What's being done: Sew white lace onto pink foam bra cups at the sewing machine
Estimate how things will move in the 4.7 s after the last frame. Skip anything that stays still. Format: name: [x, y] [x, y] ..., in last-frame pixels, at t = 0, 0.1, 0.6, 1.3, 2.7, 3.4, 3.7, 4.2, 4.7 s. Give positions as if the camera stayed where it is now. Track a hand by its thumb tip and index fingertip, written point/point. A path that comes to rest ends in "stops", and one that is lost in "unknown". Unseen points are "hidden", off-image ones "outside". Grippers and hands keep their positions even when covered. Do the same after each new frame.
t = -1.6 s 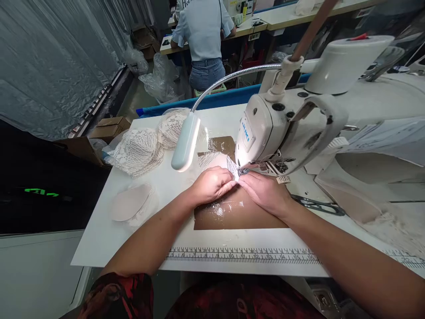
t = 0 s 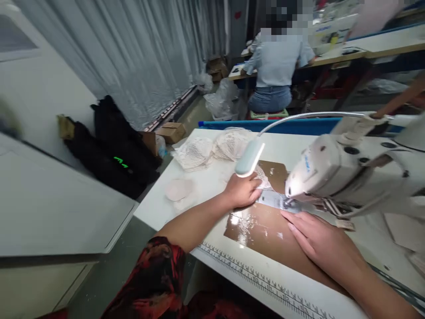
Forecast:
pink foam bra cup with white lace: [258, 181] [254, 181] [254, 170] stops
pink foam bra cup with white lace: [180, 191] [180, 191] [191, 211] [266, 236] [262, 228] [260, 224] [259, 222] [259, 217] [260, 216]
left hand: [262, 192]/[262, 185] [257, 192]/[259, 179] [186, 201]/[181, 203] [270, 208]/[269, 211] [274, 218]/[283, 207] [279, 228]/[285, 218] [278, 224]/[286, 215] [276, 217]/[286, 212] [273, 216]/[286, 213]
right hand: [293, 224]/[280, 212] [292, 225]/[279, 212] [292, 223]/[280, 212] [288, 233]/[295, 244] [297, 219]/[289, 216] [301, 222]/[286, 219] [299, 223]/[284, 216] stops

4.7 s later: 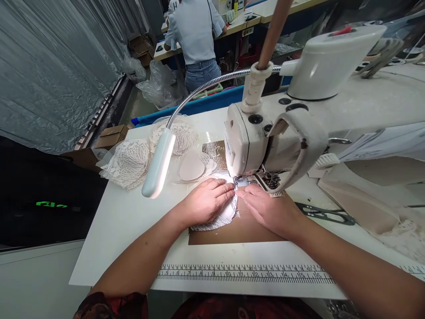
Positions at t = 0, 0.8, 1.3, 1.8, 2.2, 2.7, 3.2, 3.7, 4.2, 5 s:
pink foam bra cup with white lace: [218, 205] [220, 200] [216, 190] [213, 187] [214, 185] [213, 187] [214, 183] stops
left hand: [227, 202]/[237, 193] [228, 199]/[237, 191] [227, 194]/[232, 181] [230, 209]/[233, 194] [227, 204]/[235, 195] [230, 203]/[236, 189] [233, 205]/[235, 185] [229, 208]/[234, 195] [230, 205]/[226, 204] [232, 203]/[235, 193]
right hand: [250, 196]/[238, 193] [250, 194]/[237, 191] [247, 195]/[235, 190] [251, 196]/[238, 194] [250, 198]/[235, 194] [250, 194]/[239, 190] [252, 198]/[238, 191] [247, 206]/[238, 205] [247, 207]/[239, 207] [247, 210]/[236, 208]

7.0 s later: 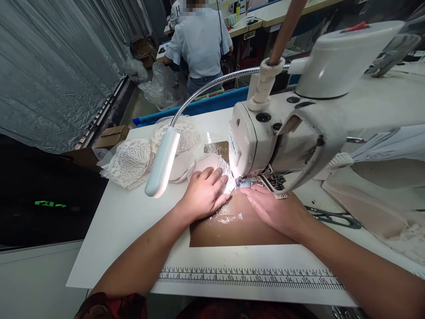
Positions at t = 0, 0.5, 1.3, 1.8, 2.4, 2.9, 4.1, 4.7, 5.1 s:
pink foam bra cup with white lace: [212, 174] [219, 194] [216, 194] [208, 198] [215, 209] [220, 202] [215, 188] [212, 181] [212, 179]
left hand: [231, 196]/[227, 180] [240, 223]/[232, 207] [223, 216]/[234, 210] [222, 192]/[214, 200] [220, 210]/[221, 211] unknown
right hand: [253, 194]/[243, 191] [252, 199]/[241, 198] [254, 198]/[241, 195] [237, 216]/[237, 203] [246, 234]/[242, 233] [257, 229]/[246, 221] [253, 219]/[244, 213] [249, 212]/[242, 209] [247, 208]/[239, 201]

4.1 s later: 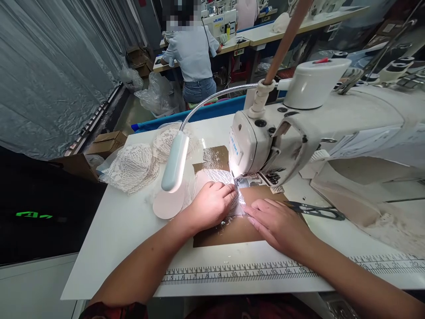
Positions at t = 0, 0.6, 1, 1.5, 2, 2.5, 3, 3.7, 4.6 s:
pink foam bra cup with white lace: [216, 189] [213, 182] [212, 181] [205, 176] [203, 190] [224, 220] [232, 242] [239, 242] [235, 245]
black thread snips: [316, 211] [316, 211] [316, 211] [316, 211] [296, 208] [300, 202] [273, 206] [256, 201] [253, 201]
left hand: [231, 202]/[236, 193] [227, 201]/[237, 193] [224, 200]/[235, 190] [223, 193]/[227, 181] [213, 202]/[218, 205] [226, 205]/[220, 182] [242, 216]/[232, 214] [228, 219]/[230, 197] [241, 219]/[237, 215]
right hand: [253, 216]/[244, 211] [249, 210]/[242, 208] [246, 206]/[239, 201] [243, 205]/[235, 196] [297, 215]/[281, 202] [317, 212]/[296, 203] [259, 216]/[259, 219] [244, 209]/[249, 214] [250, 202]/[240, 203]

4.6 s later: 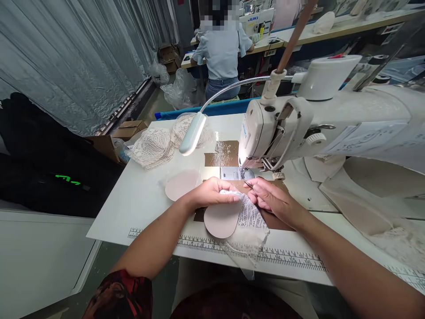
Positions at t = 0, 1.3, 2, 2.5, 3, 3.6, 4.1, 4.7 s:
pink foam bra cup with white lace: [231, 221] [227, 210] [234, 201] [229, 195] [228, 190] [225, 186] [224, 180] [223, 176]
black thread snips: [256, 191] [273, 192] [257, 204] [252, 205] [252, 205] [252, 205] [249, 198] [249, 202]
left hand: [241, 199]/[238, 199] [231, 185]/[230, 190] [238, 187]/[241, 177] [234, 196]/[244, 187] [237, 187]/[245, 183] [238, 192]/[245, 186] [236, 188]/[244, 180] [230, 188]/[243, 183]
right hand: [252, 186]/[243, 189] [258, 192]/[278, 203] [257, 204]/[247, 198] [259, 203]/[247, 196] [260, 204]/[246, 195] [261, 203]/[245, 194] [258, 195]/[246, 188] [259, 199]/[245, 191]

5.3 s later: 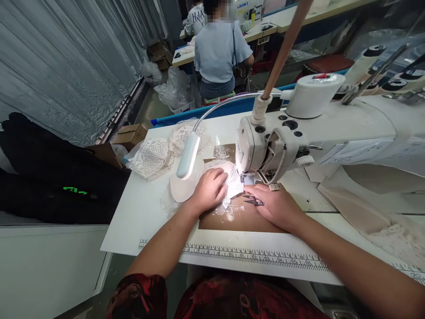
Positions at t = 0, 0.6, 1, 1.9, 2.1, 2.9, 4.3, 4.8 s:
pink foam bra cup with white lace: [183, 185] [183, 185] [183, 185] [183, 185] [183, 185] [183, 185] [213, 194] [217, 219]
pink foam bra cup with white lace: [222, 180] [241, 230] [243, 238] [242, 234] [248, 238] [250, 248] hidden [269, 249]
black thread snips: [253, 199] [260, 205] [263, 201] [254, 202] [260, 208] [269, 211] hidden [253, 197]
left hand: [226, 186]/[231, 177] [251, 227]/[245, 202] [250, 214]/[245, 213] [251, 212]/[249, 216] unknown
right hand: [258, 199]/[243, 190] [251, 210]/[238, 194] [258, 201]/[244, 191] [250, 209]/[245, 204] [250, 212]/[248, 211] [258, 223]/[260, 220] unknown

